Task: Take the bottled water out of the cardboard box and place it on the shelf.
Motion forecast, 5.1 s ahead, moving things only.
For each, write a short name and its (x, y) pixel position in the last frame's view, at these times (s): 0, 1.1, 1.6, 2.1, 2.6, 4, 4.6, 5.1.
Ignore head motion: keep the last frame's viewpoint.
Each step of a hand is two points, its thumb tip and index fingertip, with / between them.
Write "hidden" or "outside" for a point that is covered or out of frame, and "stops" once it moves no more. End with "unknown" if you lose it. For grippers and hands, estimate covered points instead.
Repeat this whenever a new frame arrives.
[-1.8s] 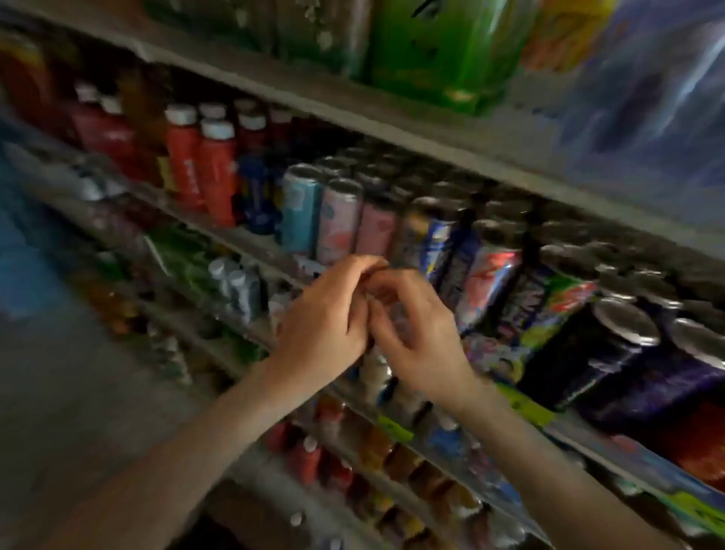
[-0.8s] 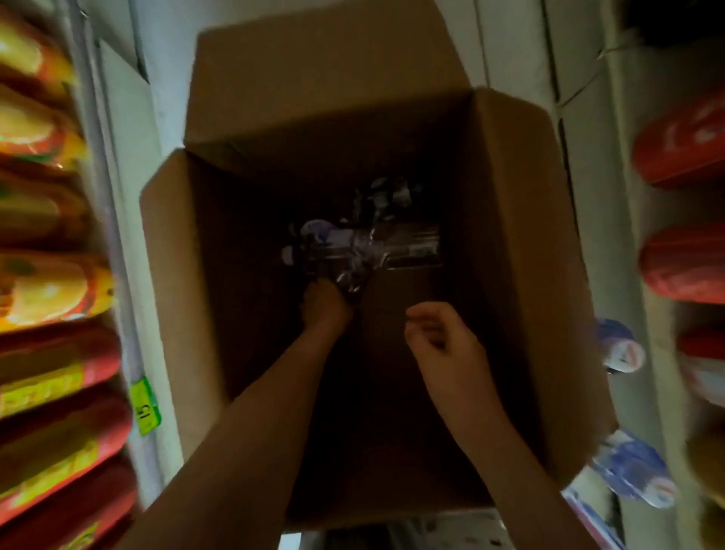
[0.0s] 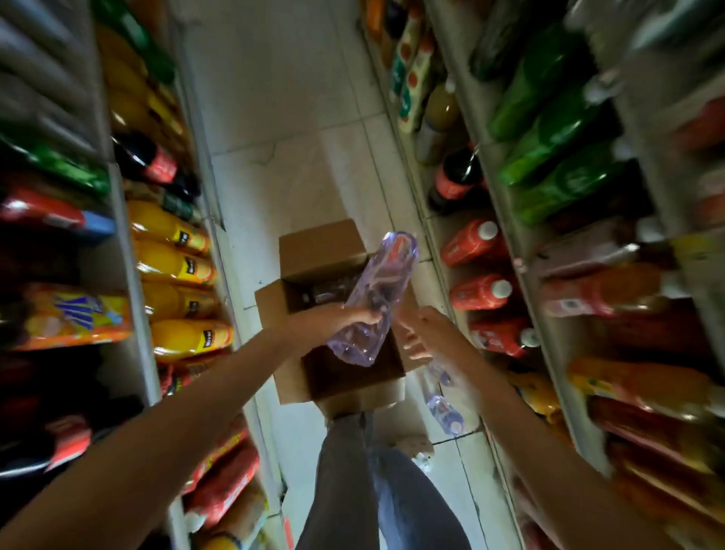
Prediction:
clear purple Ganten water bottle: (346, 301) (346, 301) (346, 301) (346, 301) (346, 301) (346, 301) (346, 301) (350, 322)

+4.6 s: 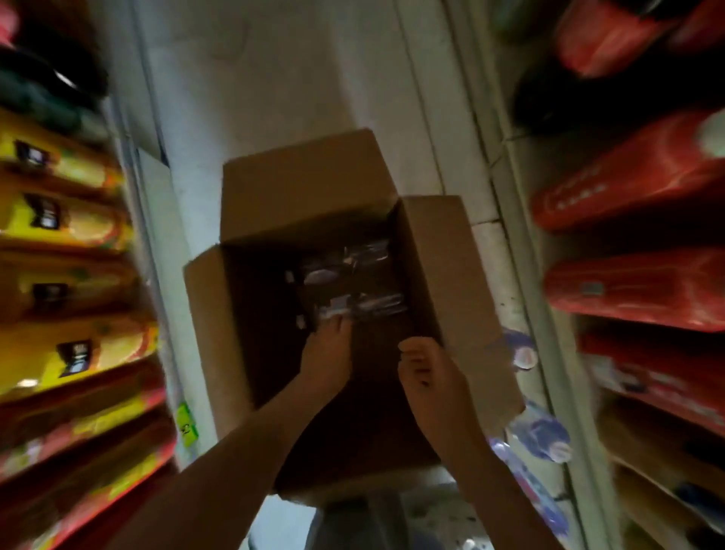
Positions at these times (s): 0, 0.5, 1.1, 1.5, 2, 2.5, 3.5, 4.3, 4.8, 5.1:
clear purple Ganten water bottle: (357, 308) (360, 336) hidden hidden hidden hidden hidden hidden hidden hidden
left hand: (343, 346)/(348, 310) (363, 365)/(354, 344) unknown
right hand: (401, 353)/(397, 347) (401, 384)/(394, 357) unknown

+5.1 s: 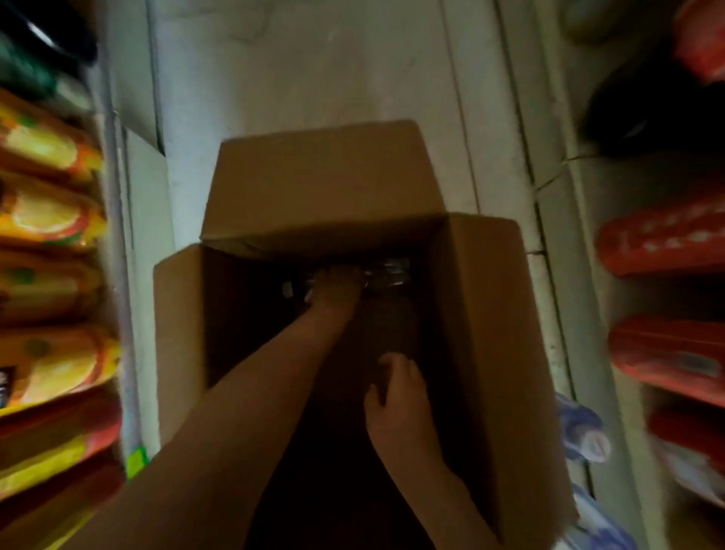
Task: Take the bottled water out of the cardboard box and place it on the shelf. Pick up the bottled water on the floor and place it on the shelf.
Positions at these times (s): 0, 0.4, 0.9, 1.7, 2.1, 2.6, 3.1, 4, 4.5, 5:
clear purple Ganten water bottle: (351, 278) (336, 315) hidden hidden hidden hidden hidden hidden hidden hidden
left hand: (346, 291)/(349, 270) (332, 318)/(332, 295) unknown
right hand: (368, 375)/(372, 344) (385, 422)/(384, 397) unknown

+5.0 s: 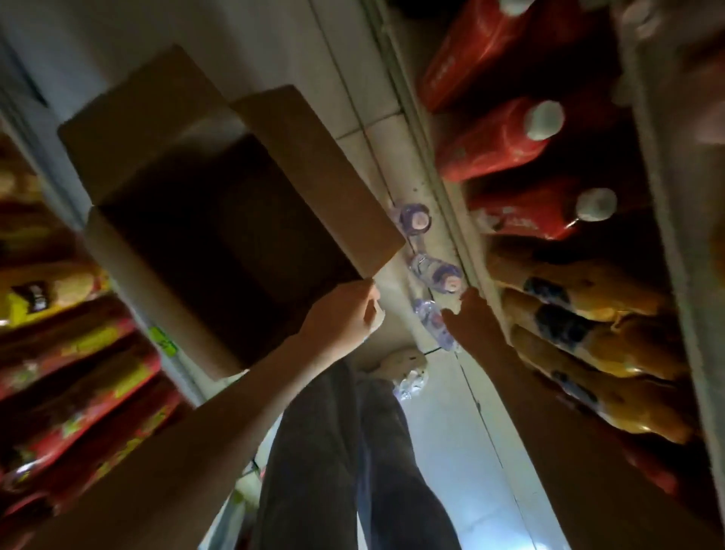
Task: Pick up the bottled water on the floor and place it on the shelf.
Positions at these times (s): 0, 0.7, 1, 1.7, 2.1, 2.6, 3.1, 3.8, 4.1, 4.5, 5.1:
clear purple Ganten water bottle: (435, 323) (463, 331) outside hidden hidden hidden hidden hidden hidden hidden hidden
left hand: (372, 299)/(368, 301) (438, 327)/(451, 298) outside unknown
right hand: (445, 309)/(461, 299) (479, 348)/(491, 325) unknown

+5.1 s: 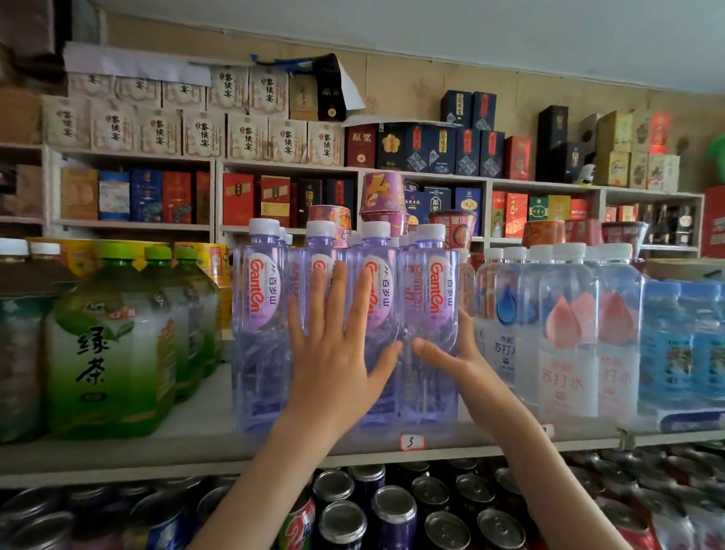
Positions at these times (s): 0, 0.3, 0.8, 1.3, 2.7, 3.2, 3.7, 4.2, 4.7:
clear purple Ganten water bottle: (431, 323) (430, 326) hidden hidden hidden hidden (416, 339) stops
clear purple Ganten water bottle: outside outside outside outside outside outside (190, 465) (419, 369) (508, 303)
left hand: (398, 338)/(359, 269) (394, 341)/(362, 272) outside outside outside (95, 504)/(94, 532) (212, 414)/(204, 378) (400, 277)/(401, 290) (458, 367)/(444, 260)
right hand: (408, 345)/(434, 296) (399, 344)/(450, 291) outside outside outside outside (147, 514)/(176, 436) (387, 367)/(415, 305) (515, 319)/(540, 267)

